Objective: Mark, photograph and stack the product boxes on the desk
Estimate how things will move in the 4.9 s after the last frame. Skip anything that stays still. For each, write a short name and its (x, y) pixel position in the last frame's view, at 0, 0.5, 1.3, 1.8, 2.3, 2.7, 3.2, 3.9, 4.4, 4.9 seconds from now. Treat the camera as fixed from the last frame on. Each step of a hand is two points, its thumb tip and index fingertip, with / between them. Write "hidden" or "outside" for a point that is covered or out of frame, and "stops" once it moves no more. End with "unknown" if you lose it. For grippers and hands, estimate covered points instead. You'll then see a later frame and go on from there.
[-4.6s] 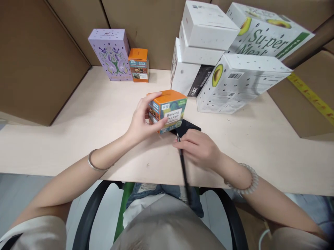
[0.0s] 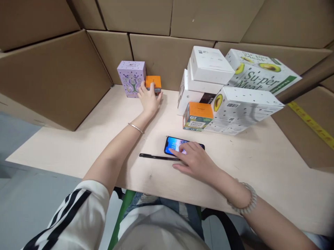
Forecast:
orange box with picture side: (153, 85) (158, 101) (180, 143) (184, 141) (174, 131) (171, 129) (169, 129) (181, 150) stops
black pen: (159, 158) (159, 158) (159, 158) (159, 158) (159, 158) (159, 158) (169, 161) (224, 185) (225, 184) (226, 181)
left hand: (160, 94)/(155, 84) (157, 104)/(151, 93) (170, 157)/(175, 126) (168, 151)/(171, 120) (167, 152)/(166, 113) (166, 146)/(164, 114) (165, 146)/(167, 124) (171, 164)/(181, 152) (173, 162)/(182, 151) (174, 164)/(181, 141)
right hand: (173, 163)/(171, 150) (176, 159)/(176, 151) (185, 155)/(195, 131) (187, 152)/(205, 123) (191, 144)/(196, 133) (172, 164)/(168, 157) (185, 162)/(185, 166) (190, 162)/(191, 164) (190, 159)/(192, 163) (188, 158)/(188, 164)

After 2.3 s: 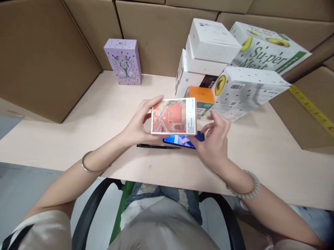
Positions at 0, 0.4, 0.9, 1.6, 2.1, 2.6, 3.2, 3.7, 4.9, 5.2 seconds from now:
orange box with picture side: (174, 117) (170, 114) (168, 115) (181, 138) (181, 138) (181, 138) (158, 103) (159, 105) (160, 107) (168, 119)
black smartphone: (183, 140) (183, 140) (183, 140) (183, 140) (183, 140) (183, 140) (183, 140) (183, 140) (199, 124) (198, 131)
black pen: (158, 147) (158, 147) (168, 150) (230, 169) (231, 168) (231, 165) (176, 163) (162, 162) (163, 166) (163, 166)
left hand: (166, 141)/(163, 97) (164, 135)/(161, 97) (163, 135)/(165, 110) (171, 153)/(181, 140) (172, 151)/(182, 138) (174, 152)/(182, 126) (160, 122)/(152, 95) (160, 123)/(153, 96) (161, 124)/(158, 100) (164, 133)/(170, 116)
right hand: (190, 132)/(196, 118) (171, 153)/(167, 147) (185, 151)/(184, 154) (191, 149)/(193, 151) (191, 146)/(193, 149) (189, 146)/(189, 151) (176, 157)/(181, 157) (175, 165)/(182, 161) (191, 141)/(208, 114) (190, 149)/(209, 121)

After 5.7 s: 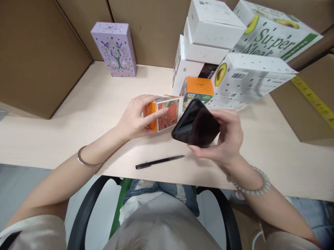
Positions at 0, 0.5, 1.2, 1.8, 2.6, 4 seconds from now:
orange box with picture side: (164, 113) (163, 113) (159, 82) (210, 70) (208, 64) (208, 64)
purple patterned box: (115, 49) (115, 49) (115, 49) (115, 49) (115, 49) (169, 92)
black smartphone: (196, 124) (196, 124) (174, 135) (176, 133) (175, 132) (185, 130)
left hand: (160, 128)/(168, 111) (159, 129)/(167, 108) (157, 101)/(144, 67) (200, 87)/(185, 45) (132, 56)/(96, 33) (172, 139)/(129, 80)
right hand: (186, 144)/(207, 113) (186, 146)/(207, 114) (177, 147)/(174, 127) (177, 143)/(173, 125) (176, 141)/(174, 124) (166, 136)/(195, 101)

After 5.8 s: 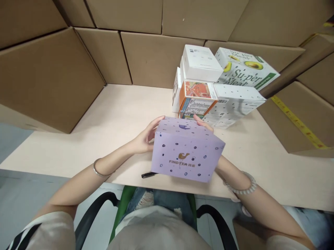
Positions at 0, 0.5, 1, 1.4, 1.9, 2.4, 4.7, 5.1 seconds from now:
purple patterned box: hidden (185, 147) (169, 148) (162, 126) (164, 124) (166, 126) hidden (154, 113)
black smartphone: (183, 144) (183, 144) (183, 144) (183, 144) (183, 144) (183, 144) (184, 135) (199, 126)
black pen: (149, 174) (149, 174) (149, 174) (162, 171) (182, 175) (212, 157) (153, 165) (153, 165)

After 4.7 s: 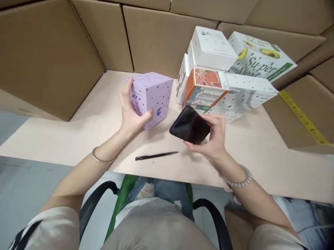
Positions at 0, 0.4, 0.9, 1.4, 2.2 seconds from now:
purple patterned box: hidden (159, 102) (158, 102) (156, 97) (166, 80)
black smartphone: (190, 126) (208, 117) (204, 115) (179, 129) (174, 136)
right hand: (183, 140)/(199, 116) (194, 140)/(216, 111) (191, 136)/(213, 110) (177, 143)/(185, 121) (177, 145)/(174, 128)

